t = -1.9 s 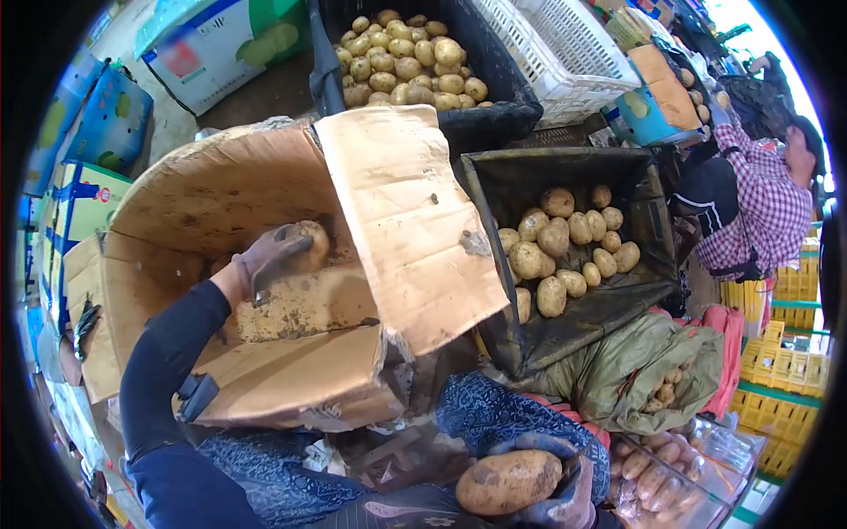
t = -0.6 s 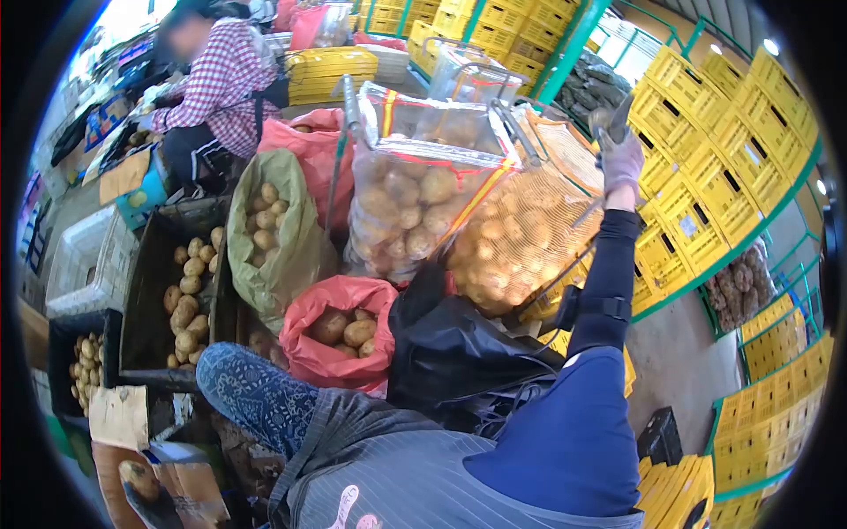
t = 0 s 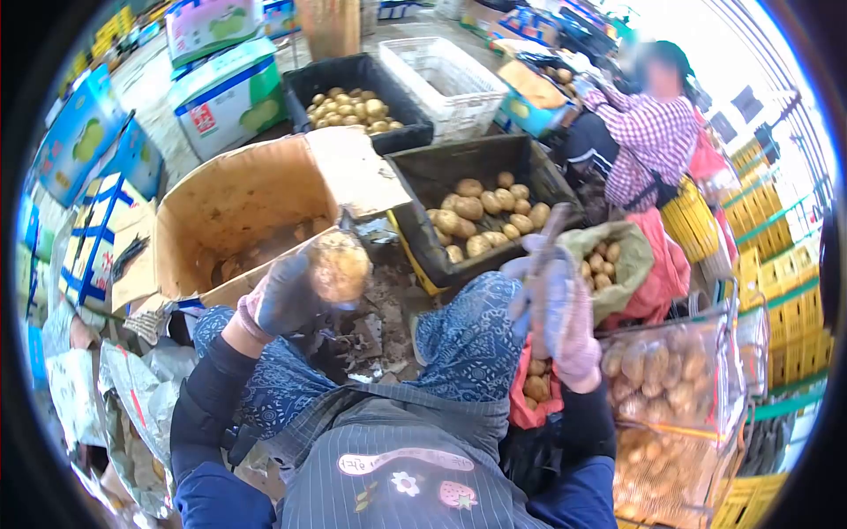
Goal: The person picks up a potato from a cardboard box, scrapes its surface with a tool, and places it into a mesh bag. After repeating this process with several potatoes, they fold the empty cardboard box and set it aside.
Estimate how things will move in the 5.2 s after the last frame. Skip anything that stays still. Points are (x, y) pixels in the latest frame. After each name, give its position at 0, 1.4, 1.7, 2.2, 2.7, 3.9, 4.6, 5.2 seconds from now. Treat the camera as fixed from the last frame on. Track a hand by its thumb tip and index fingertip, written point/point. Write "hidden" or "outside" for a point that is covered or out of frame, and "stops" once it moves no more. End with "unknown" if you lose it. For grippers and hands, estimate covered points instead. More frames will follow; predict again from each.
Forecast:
round dirty potato: (339, 267) (309, 255) (304, 236) (299, 249) (292, 255) (299, 259) stops
scraping knife: (544, 249) (369, 244) (383, 236) (383, 236) (377, 240) (327, 294) (322, 319) (355, 253)
left hand: (303, 251)/(352, 238) (268, 222)/(314, 221) (276, 234)/(312, 220) (264, 225)/(310, 223) (261, 227)/(317, 229) (265, 234)/(303, 233) (276, 229)/(314, 237) (269, 228)/(318, 233)
right hand: (571, 270)/(536, 247) (382, 267)/(374, 275) (392, 254)/(383, 266) (392, 255)/(384, 267) (384, 259)/(377, 267) (351, 302)/(347, 295) (349, 319)/(348, 308) (373, 275)/(367, 257)

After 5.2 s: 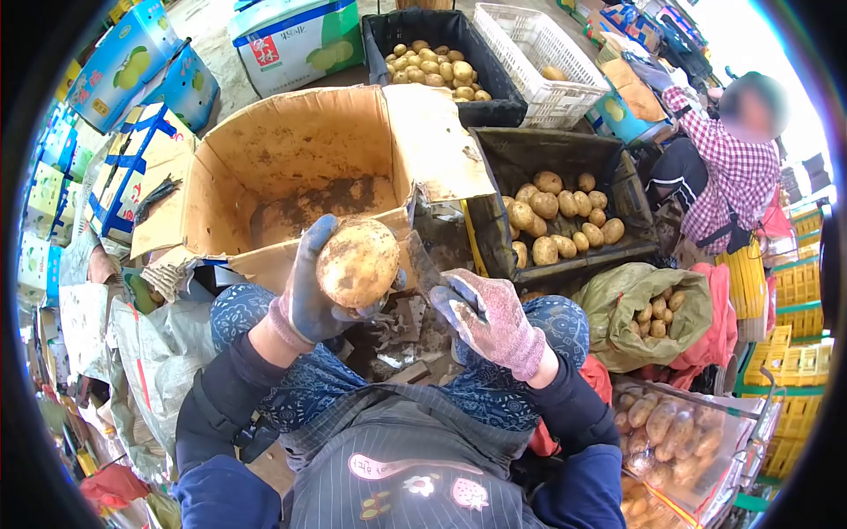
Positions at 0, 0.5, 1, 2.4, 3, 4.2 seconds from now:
large open cardboard box: (304, 183) (304, 183) (304, 183) (304, 183) (325, 227) (247, 187)
round dirty potato: (359, 262) (364, 275) (369, 317) hidden hidden hidden
scraping knife: (425, 267) (435, 285) (445, 304) (520, 255) (491, 116) outside
left hand: (317, 213)/(381, 230) (362, 294)/(369, 242) (347, 313)/(345, 242) (413, 256)/(457, 265) (163, 202)/(146, 199) (119, 191)/(127, 196)
right hand: (442, 301)/(438, 275) (408, 344)/(432, 245) (415, 375)/(414, 324) (484, 296)/(487, 265) (481, 129)/(488, 131) outside/(317, 26)

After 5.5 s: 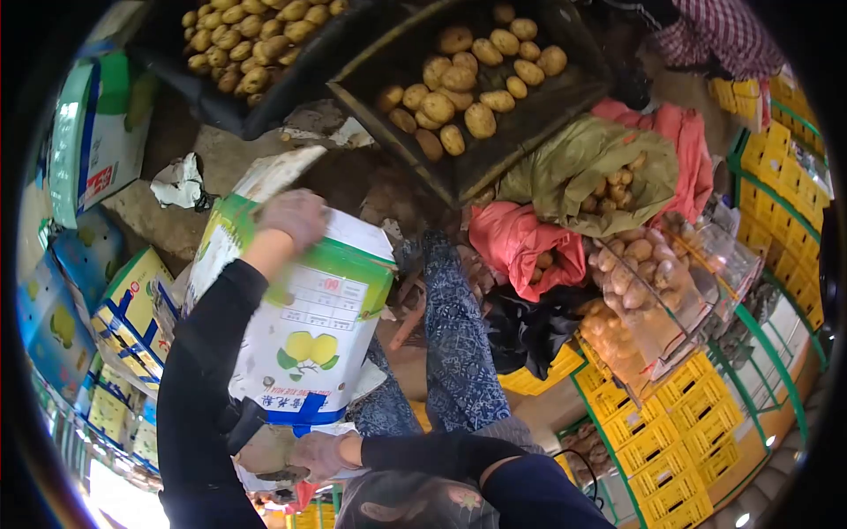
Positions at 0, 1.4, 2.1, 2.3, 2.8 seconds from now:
large open cardboard box: (291, 311) (263, 301) (233, 338) (190, 390) (184, 483)
scraping knife: (278, 475) (371, 225) (349, 228) (355, 270) (280, 457)
left hand: (333, 223)/(316, 211) (332, 411)/(321, 387) (242, 473)/(229, 470) (231, 528)/(216, 526) outside
right hand: (313, 477)/(298, 460) (361, 255)/(371, 246) (336, 273)/(336, 259) (327, 321)/(323, 294) (297, 490)/(297, 465)

